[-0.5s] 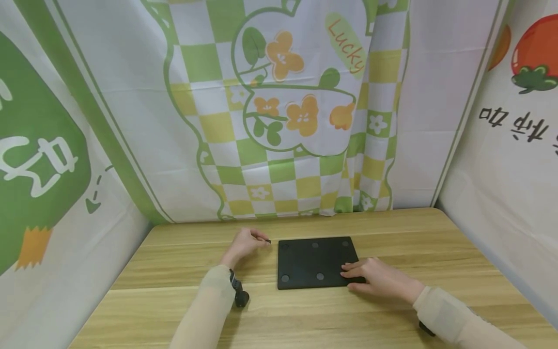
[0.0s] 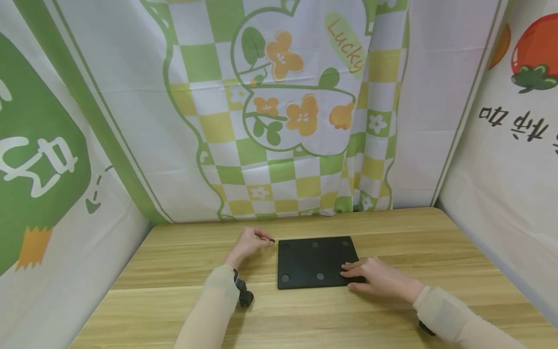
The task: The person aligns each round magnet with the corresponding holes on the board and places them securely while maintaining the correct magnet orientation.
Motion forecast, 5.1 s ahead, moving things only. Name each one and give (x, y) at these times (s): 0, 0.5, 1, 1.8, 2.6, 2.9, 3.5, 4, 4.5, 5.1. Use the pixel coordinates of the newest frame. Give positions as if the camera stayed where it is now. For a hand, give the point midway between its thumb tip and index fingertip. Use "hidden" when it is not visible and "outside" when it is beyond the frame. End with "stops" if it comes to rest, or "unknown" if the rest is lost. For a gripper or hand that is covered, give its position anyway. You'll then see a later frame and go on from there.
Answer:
small round dark magnet: (272, 240) (275, 241) (279, 241) (283, 242) stops
left hand: (265, 240) (268, 240) (272, 241) (277, 241) stops

